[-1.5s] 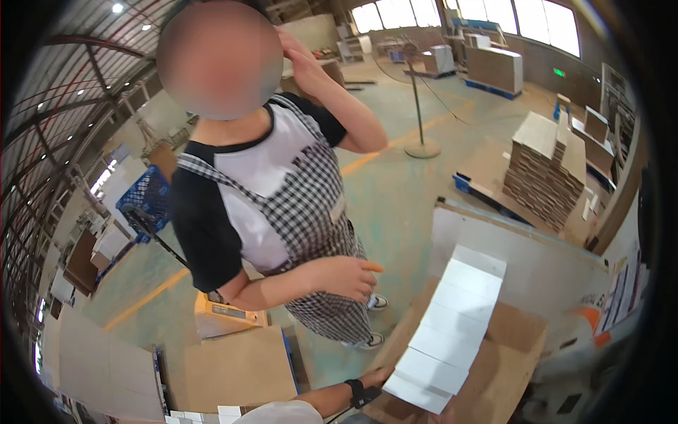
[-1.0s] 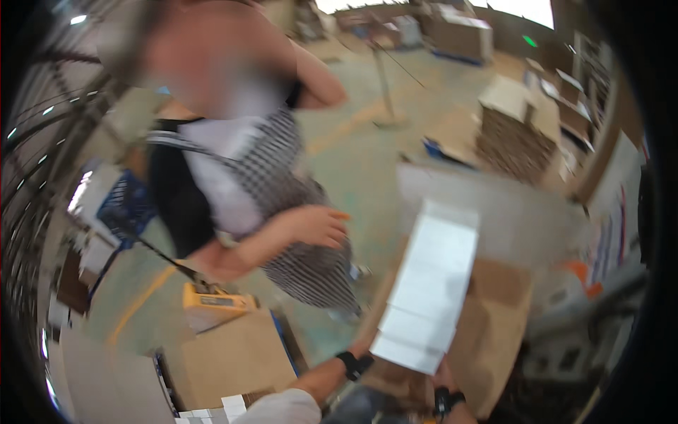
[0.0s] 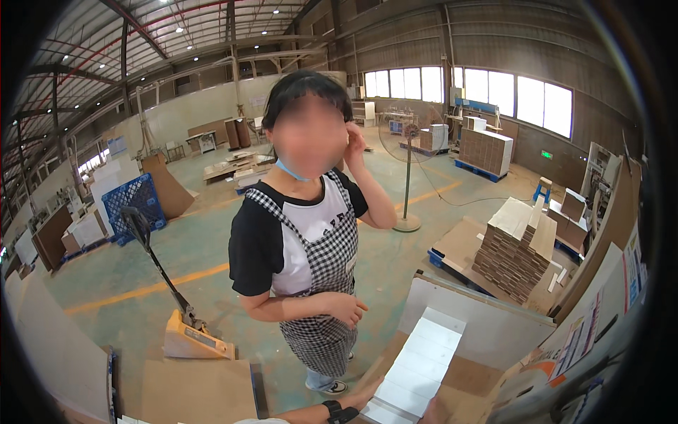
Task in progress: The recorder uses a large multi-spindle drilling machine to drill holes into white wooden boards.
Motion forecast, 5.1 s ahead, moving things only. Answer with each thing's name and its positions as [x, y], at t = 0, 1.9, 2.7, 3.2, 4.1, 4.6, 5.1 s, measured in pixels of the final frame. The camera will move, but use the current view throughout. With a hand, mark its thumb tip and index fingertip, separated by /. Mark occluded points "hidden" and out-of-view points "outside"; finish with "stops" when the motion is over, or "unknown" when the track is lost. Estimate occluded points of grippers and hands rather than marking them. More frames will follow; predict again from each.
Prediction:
left hand: [381, 377]/[381, 383] [369, 395]/[376, 401] [372, 402]/[379, 404] [374, 395]/[377, 401] [376, 411]/[367, 403] [376, 414]/[369, 406] [378, 406]/[373, 403]
right hand: [435, 392]/[423, 391] [405, 416]/[404, 412] outside/[410, 422] outside [404, 423]/outside stops

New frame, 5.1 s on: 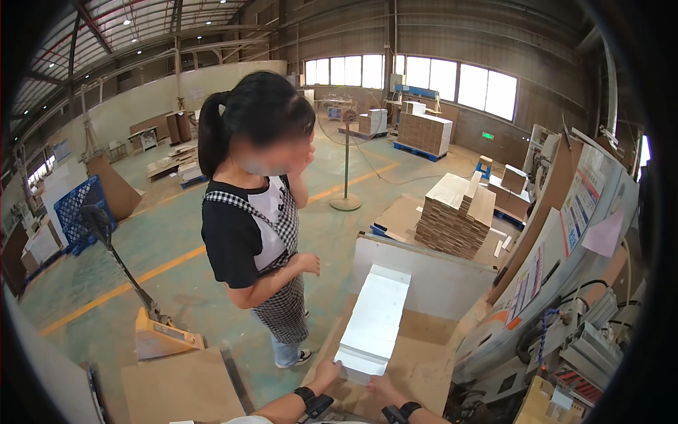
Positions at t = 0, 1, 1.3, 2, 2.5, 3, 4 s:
left hand: [343, 363]/[337, 362] [343, 362]/[347, 372] [343, 357]/[349, 367] [341, 358]/[339, 368] [344, 358]/[342, 367] [340, 360]/[334, 366] [351, 355]/[356, 368]
right hand: [369, 381]/[370, 378] [392, 378]/[385, 380] [415, 378]/[409, 381] [372, 374]/[375, 373] [373, 372]/[376, 368] [376, 372]/[377, 370] [547, 418]/[559, 410]

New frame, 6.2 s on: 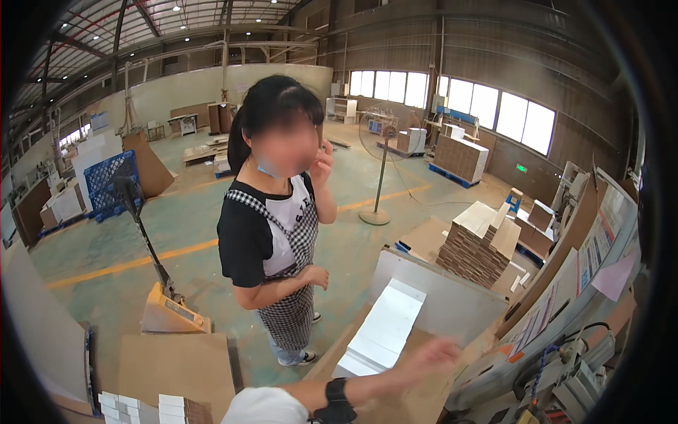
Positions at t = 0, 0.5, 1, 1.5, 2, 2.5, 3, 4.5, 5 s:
left hand: [450, 366]/[459, 345] [384, 397]/[379, 399] [365, 375]/[362, 385] [364, 376]/[362, 387] [362, 375]/[360, 388] [362, 375]/[358, 388] [362, 375]/[359, 388] [388, 392]/[382, 403] outside

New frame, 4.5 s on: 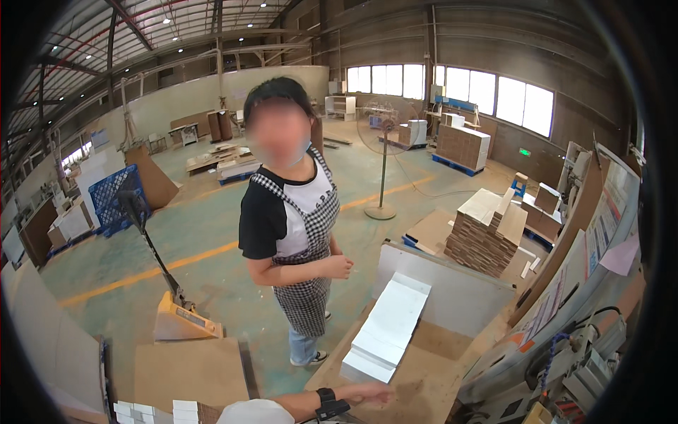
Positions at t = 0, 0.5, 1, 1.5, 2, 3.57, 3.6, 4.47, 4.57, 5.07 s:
left hand: [393, 385]/[388, 397] outside unknown

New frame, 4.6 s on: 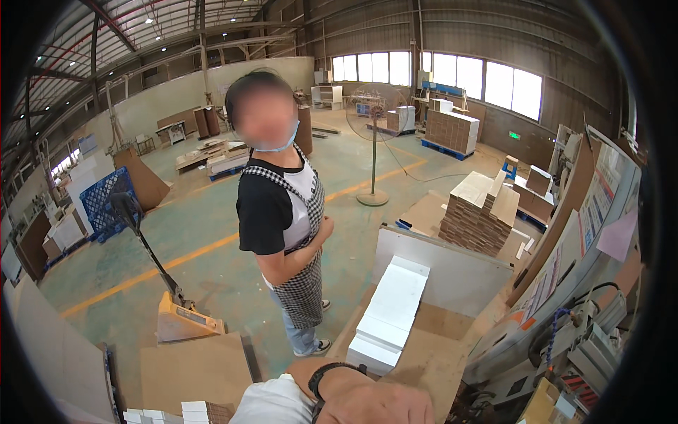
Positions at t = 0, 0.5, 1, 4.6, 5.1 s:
left hand: outside outside [393, 349]/[395, 381] outside outside

